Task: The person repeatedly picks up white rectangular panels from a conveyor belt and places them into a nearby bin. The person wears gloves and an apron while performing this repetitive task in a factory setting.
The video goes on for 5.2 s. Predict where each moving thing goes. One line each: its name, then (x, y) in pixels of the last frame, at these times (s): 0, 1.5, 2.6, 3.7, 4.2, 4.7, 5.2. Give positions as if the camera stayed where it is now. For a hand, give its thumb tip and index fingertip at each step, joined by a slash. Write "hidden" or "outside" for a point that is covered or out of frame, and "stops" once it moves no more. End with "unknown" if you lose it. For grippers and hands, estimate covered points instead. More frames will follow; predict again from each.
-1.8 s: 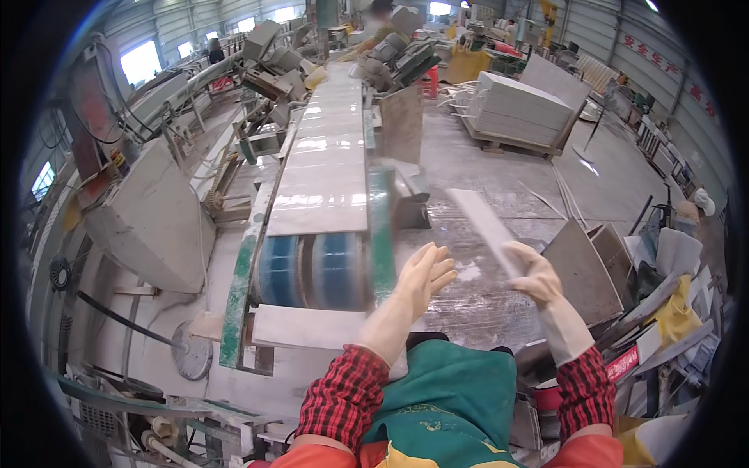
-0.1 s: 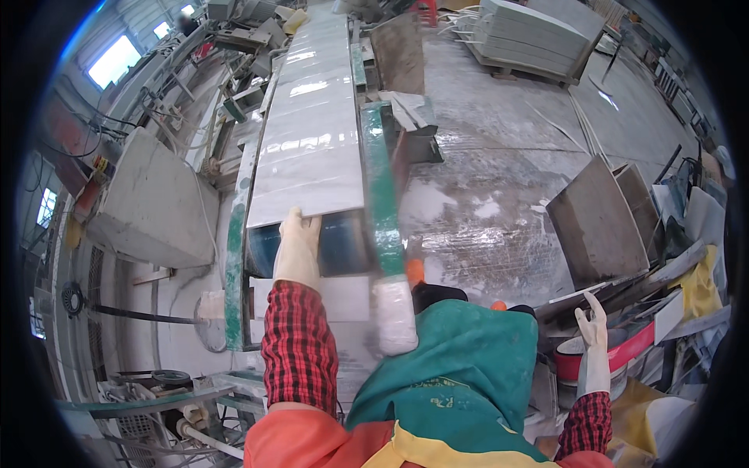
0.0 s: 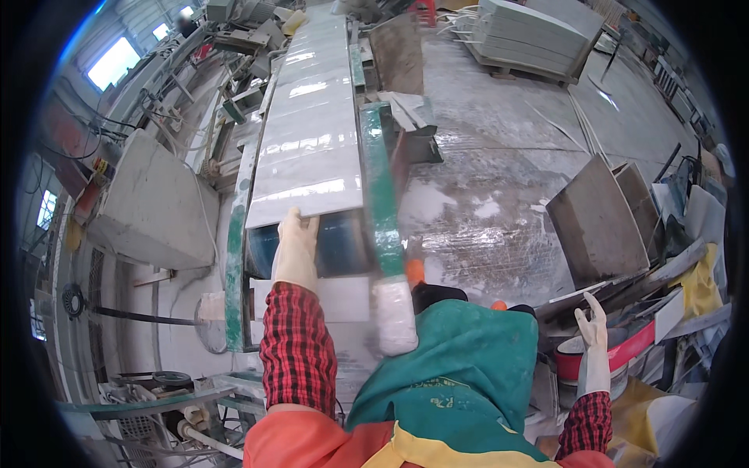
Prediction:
white rectangular stone panel: (305, 201) (309, 184) stops
white rectangular stone panel: (668, 316) (668, 316) (662, 324) (660, 321) (661, 329) (661, 252) (378, 207)
left hand: (299, 210)/(295, 205) (413, 232)/(406, 213) (394, 234)/(392, 206) (414, 223)/(410, 203) (423, 221)/(419, 206) (427, 200)/(420, 184) (374, 208)/(382, 200)
right hand: (578, 313)/(586, 294) (623, 336)/(634, 331) (632, 321)/(645, 319) (636, 329)/(648, 327) (632, 344)/(645, 342) (647, 277)/(652, 271) (437, 246)/(415, 216)

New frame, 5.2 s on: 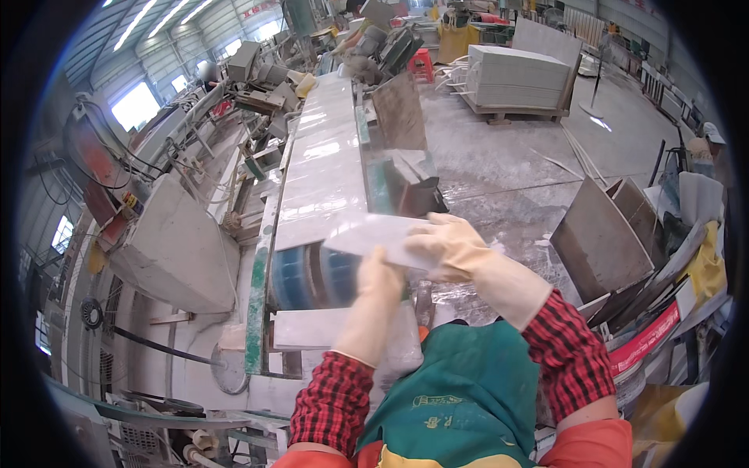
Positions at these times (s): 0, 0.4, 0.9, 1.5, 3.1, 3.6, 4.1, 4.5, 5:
white rectangular stone panel: (380, 240) (321, 259) (322, 256) (324, 249) (323, 245) (324, 242) (328, 233) stops
left hand: (379, 245)/(386, 239) (313, 265)/(315, 262) (313, 258)/(317, 257) (316, 251)/(325, 254) (301, 261)/(297, 268) (307, 253)/(318, 265) (406, 257)/(398, 234) (406, 267)/(403, 244) (401, 267)/(400, 248)
right hand: (433, 269)/(411, 244) (532, 258)/(532, 237) (639, 330)/(651, 322) (635, 337)/(647, 328) (632, 332)/(644, 325) (638, 327)/(651, 321) (639, 320)/(649, 317) (637, 321)/(647, 321) (652, 317)/(658, 312)

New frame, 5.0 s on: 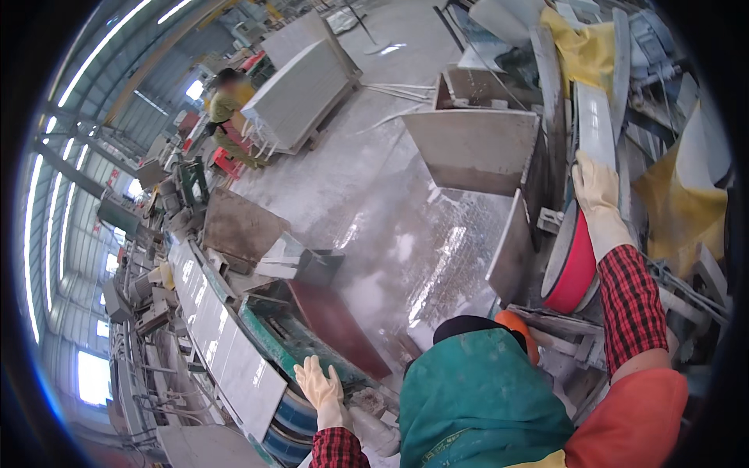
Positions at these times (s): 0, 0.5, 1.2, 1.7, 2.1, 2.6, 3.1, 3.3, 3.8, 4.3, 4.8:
white rectangular stone panel: (596, 126) (596, 129) (592, 131) (592, 133) (591, 135) (592, 141) (593, 146) (593, 150) (592, 156) (595, 165) (607, 144)
left hand: (330, 369)/(314, 358) (327, 368)/(314, 358) (327, 365)/(318, 357) (330, 364)/(320, 357) (332, 363)/(320, 356) (331, 362)/(321, 355) (331, 361)/(322, 355) (332, 363)/(321, 355) (331, 366)/(322, 359) (327, 360)/(316, 352) (285, 421)/(288, 412)
right hand: (578, 168)/(580, 155) (575, 174)/(583, 155) (573, 182)/(583, 161) (580, 188)/(587, 162) (580, 193)/(588, 168) (578, 198)/(586, 177) (577, 210)/(584, 186) (576, 215)/(583, 190) (573, 228)/(579, 201) (571, 224)/(584, 194) (586, 187)/(596, 166)

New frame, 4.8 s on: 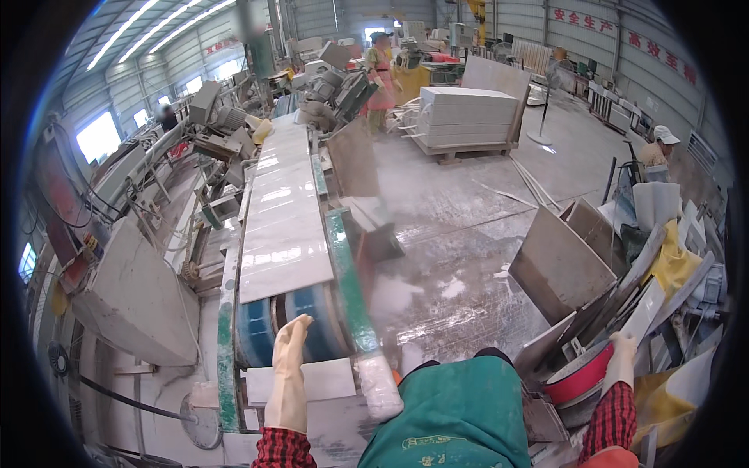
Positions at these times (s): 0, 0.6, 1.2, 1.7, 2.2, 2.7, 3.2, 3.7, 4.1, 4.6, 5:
white rectangular stone panel: (640, 318) (451, 256) (270, 318) (277, 306) (277, 298) (281, 300) (276, 294) (279, 287) stops
left hand: (294, 325)/(298, 321) (382, 284)/(397, 280) (263, 328)/(265, 323) (268, 314)/(273, 311) (269, 305)/(277, 311) (278, 304)/(283, 320) (293, 311)/(287, 306) (361, 314)/(352, 290) (360, 316)/(354, 294) stops
right hand: (611, 336)/(623, 329) (476, 300)/(471, 264) (457, 307)/(453, 284) (601, 337)/(613, 329) (598, 340)/(609, 331) (593, 344)/(605, 335) (608, 328)/(622, 318) (609, 320)/(625, 311) (617, 317)/(628, 315) stops

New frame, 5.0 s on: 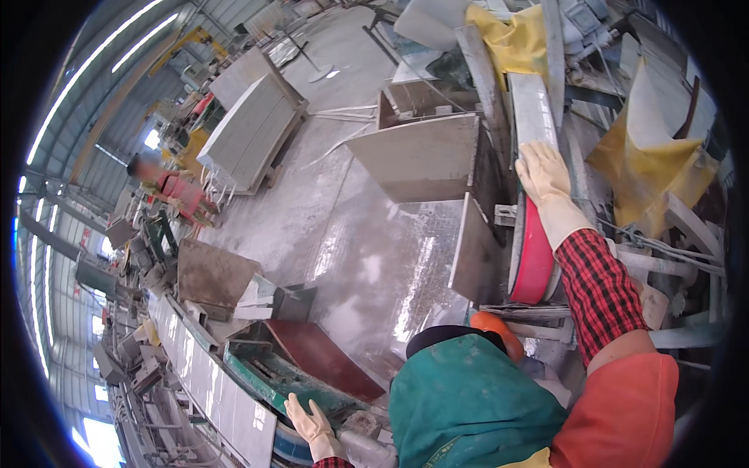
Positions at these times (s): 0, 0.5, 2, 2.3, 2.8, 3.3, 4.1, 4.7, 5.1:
white rectangular stone panel: (532, 115) (536, 118) (530, 132) (532, 133) (537, 135) (376, 207) (273, 453) stops
left hand: (311, 404)/(292, 396) (310, 403)/(291, 395) (312, 398)/(294, 393) (310, 399)/(294, 395) (312, 398)/(296, 393) (300, 374)/(292, 368) (281, 453)/(279, 449) (281, 445)/(284, 442) (277, 451)/(286, 444)
right hand: (522, 161)/(526, 150) (522, 168)/(527, 156) (525, 186)/(533, 168) (528, 185)/(534, 167) (536, 184)/(547, 160) (428, 244)/(409, 206) (366, 303)/(348, 288) (520, 191)/(523, 173) (521, 197)/(526, 178)

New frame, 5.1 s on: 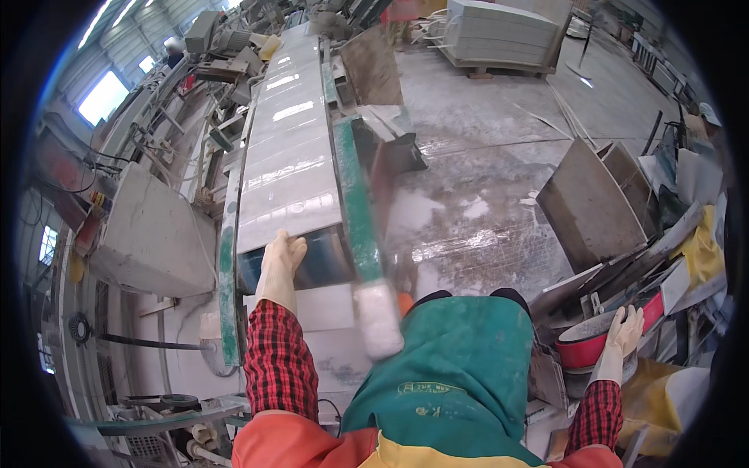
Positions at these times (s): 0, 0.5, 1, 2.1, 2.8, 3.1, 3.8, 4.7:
left hand: (282, 230)/(293, 233) (260, 242)/(275, 246) (261, 241)/(264, 246) (353, 218)/(346, 206) (387, 233)/(384, 211) stops
right hand: (624, 311)/(635, 308) (620, 314)/(631, 311) (615, 320)/(627, 316) (639, 306)/(654, 300) (651, 297)/(653, 304) (650, 298)/(655, 304) (644, 301)/(657, 301) (636, 306)/(651, 305)

